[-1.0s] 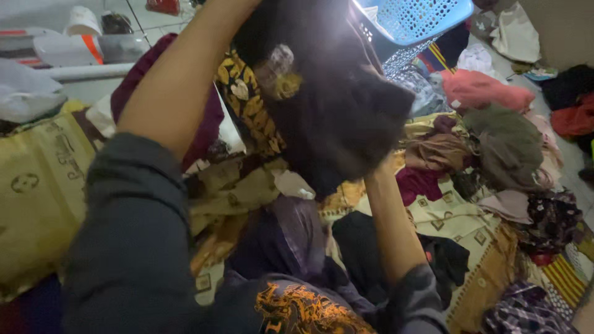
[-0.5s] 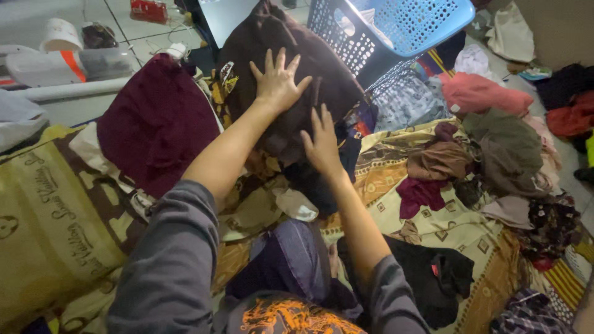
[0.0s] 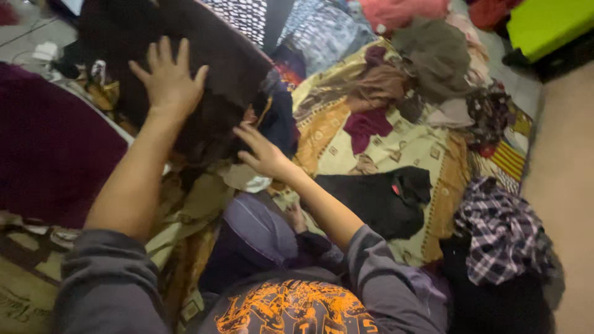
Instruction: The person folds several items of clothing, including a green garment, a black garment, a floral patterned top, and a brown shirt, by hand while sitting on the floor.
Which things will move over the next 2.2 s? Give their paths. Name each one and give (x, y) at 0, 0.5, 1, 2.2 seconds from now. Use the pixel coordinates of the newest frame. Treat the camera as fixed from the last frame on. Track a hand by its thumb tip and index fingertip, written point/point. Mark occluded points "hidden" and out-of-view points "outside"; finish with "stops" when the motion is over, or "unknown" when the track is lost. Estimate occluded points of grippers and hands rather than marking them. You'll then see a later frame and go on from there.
black garment with red tag: (373, 201) (373, 201) (373, 201) (388, 222)
small beige cloth: (365, 165) (365, 165) (365, 165) (371, 185)
left hand: (204, 70)/(181, 41) (273, 139)/(267, 105) (351, 198)/(354, 178) (375, 183)/(377, 183)
right hand: (242, 156)/(237, 129) (335, 229)/(332, 216) (349, 234)/(358, 217) (351, 226)/(362, 209)

